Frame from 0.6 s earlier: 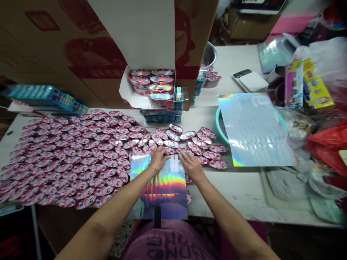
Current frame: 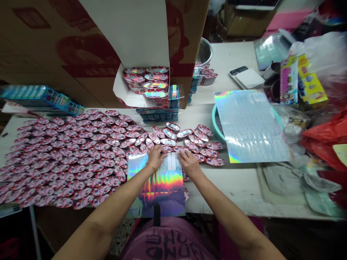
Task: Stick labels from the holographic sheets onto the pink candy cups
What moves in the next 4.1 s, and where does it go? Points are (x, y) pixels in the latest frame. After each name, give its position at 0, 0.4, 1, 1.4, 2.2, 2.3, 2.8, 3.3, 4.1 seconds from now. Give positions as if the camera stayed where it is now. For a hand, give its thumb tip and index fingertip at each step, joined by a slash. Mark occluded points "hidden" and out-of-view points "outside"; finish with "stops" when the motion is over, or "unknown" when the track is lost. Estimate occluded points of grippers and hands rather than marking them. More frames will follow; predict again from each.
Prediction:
holographic label sheet: (157, 185) (165, 184) (170, 179) (170, 179) (170, 179) (170, 179) (167, 179) (167, 181) (166, 186)
small holographic label: hidden (187, 160) (201, 139) (205, 130) stops
left hand: (167, 155)/(165, 154) (176, 151)/(180, 150) (200, 135)/(197, 133) (201, 126)/(200, 121) (195, 126)/(193, 121) (191, 134)/(188, 130) (178, 150)/(177, 145) (178, 150)/(176, 148) (175, 152)/(174, 155)
right hand: (179, 160)/(175, 156) (189, 155)/(188, 158) (209, 138)/(207, 139) (215, 134)/(212, 134) (213, 132)/(211, 134) (213, 133)/(211, 134) (214, 142)/(214, 134) (187, 149)/(184, 144) (178, 159)/(174, 154)

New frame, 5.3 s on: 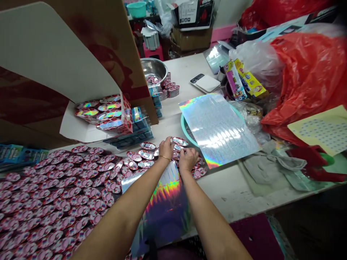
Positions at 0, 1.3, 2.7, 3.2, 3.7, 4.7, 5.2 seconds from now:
holographic label sheet: (158, 206) (154, 216) (159, 214) (155, 211) (154, 215) (157, 210) (157, 210)
left hand: (173, 144)/(173, 138) (151, 177)/(148, 176) (171, 150)/(173, 145) (146, 182)/(143, 177) (143, 177)/(142, 177) (192, 152)/(192, 145) (191, 152)/(192, 146)
right hand: (184, 149)/(183, 150) (157, 182)/(156, 182) (181, 155)/(181, 156) (153, 176)/(150, 171) (153, 185)/(152, 186) (203, 160)/(202, 161) (204, 161)/(204, 163)

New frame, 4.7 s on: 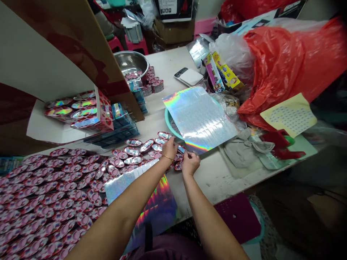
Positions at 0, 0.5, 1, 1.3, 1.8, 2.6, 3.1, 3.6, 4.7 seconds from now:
holographic label sheet: (145, 204) (145, 204) (145, 204) (143, 207) (138, 212) (141, 201) (168, 205) stops
small holographic label: hidden hidden hidden hidden hidden (142, 181) (155, 162) (157, 157) (156, 155)
left hand: (176, 145)/(177, 138) (176, 145)/(177, 140) (148, 156)/(146, 151) (131, 179)/(128, 173) (124, 178)/(124, 176) (129, 173)/(132, 168) (149, 160)/(154, 160) (151, 153)/(152, 154) (156, 171)/(155, 171)
right hand: (187, 152)/(187, 153) (188, 152)/(188, 154) (186, 151)/(188, 151) (153, 169)/(151, 164) (130, 183)/(127, 181) (143, 180)/(143, 182) (161, 165)/(163, 166) (163, 157)/(163, 160) (174, 178)/(170, 178)

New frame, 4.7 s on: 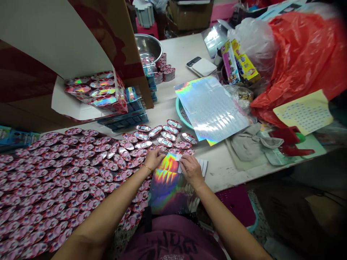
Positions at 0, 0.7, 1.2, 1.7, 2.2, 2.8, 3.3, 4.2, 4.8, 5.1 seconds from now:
holographic label sheet: (175, 184) (200, 166) (200, 166) (200, 166) (199, 170) (207, 174) (201, 175) (201, 175) (202, 179) (200, 178)
small holographic label: (179, 159) (181, 147) (159, 150) stops
small holographic label: hidden hidden hidden hidden hidden (195, 154) (185, 145) stops
left hand: (164, 156)/(163, 156) (173, 144)/(178, 148) (153, 149)/(153, 151) (150, 149)/(149, 149) (176, 157)/(175, 159) (178, 156)/(180, 155) (181, 145)/(179, 148) (175, 144)/(173, 142) (181, 160)/(180, 163) (179, 159)/(178, 160)
right hand: (182, 163)/(179, 162) (191, 146)/(190, 149) (165, 149)/(165, 152) (163, 146)/(164, 146) (184, 155)/(179, 150) (197, 154)/(196, 156) (192, 146)/(192, 148) (192, 144)/(194, 143) (187, 165)/(181, 161) (194, 164)/(190, 164)

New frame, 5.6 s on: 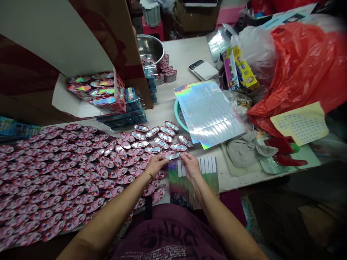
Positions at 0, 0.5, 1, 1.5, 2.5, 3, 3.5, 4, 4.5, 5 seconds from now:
holographic label sheet: (194, 183) (194, 183) (194, 182) (195, 183) (196, 184) (196, 184) (195, 185) (193, 186) (194, 175) (191, 175)
small holographic label: hidden hidden hidden (179, 162) (182, 155) stops
left hand: (170, 157)/(169, 161) (162, 153)/(162, 155) (171, 163)/(169, 157) (172, 161)/(172, 163) (177, 156)/(176, 160) (178, 157)/(174, 158) (173, 167)/(171, 161) (173, 166)/(172, 166) (167, 162)/(166, 165) (164, 159)/(163, 162)
right hand: (182, 154)/(180, 155) (174, 153)/(173, 154) (181, 159)/(179, 154) (182, 167)/(177, 165) (187, 152)/(188, 155) (187, 153)/(188, 154) (188, 154)/(188, 154) (191, 165)/(192, 166) (170, 165)/(164, 161) (168, 165)/(161, 160)

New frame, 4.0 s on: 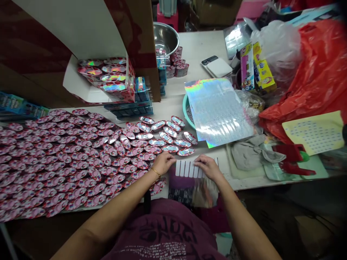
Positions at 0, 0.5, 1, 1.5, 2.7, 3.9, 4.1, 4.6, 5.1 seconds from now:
holographic label sheet: (194, 182) (196, 172) (193, 171) (189, 169) (184, 182) (186, 188) (197, 208) (178, 236) (163, 230)
small holographic label: hidden hidden hidden (163, 152) (149, 151) (150, 150) (150, 150) hidden hidden
left hand: (176, 160)/(174, 160) (171, 156)/(169, 159) (167, 152)/(166, 155) (164, 149)/(163, 153) (143, 149)/(144, 154) (165, 172)/(165, 168) (168, 179)/(168, 162) (159, 192)/(160, 162) (125, 198)/(129, 178)
right hand: (194, 161)/(194, 163) (173, 159)/(167, 155) (171, 158)/(164, 153) (167, 155)/(161, 150) (155, 151)/(156, 152) (210, 180)/(214, 181) (228, 197)/(229, 196) (239, 217)/(255, 201) (219, 203)/(221, 182)

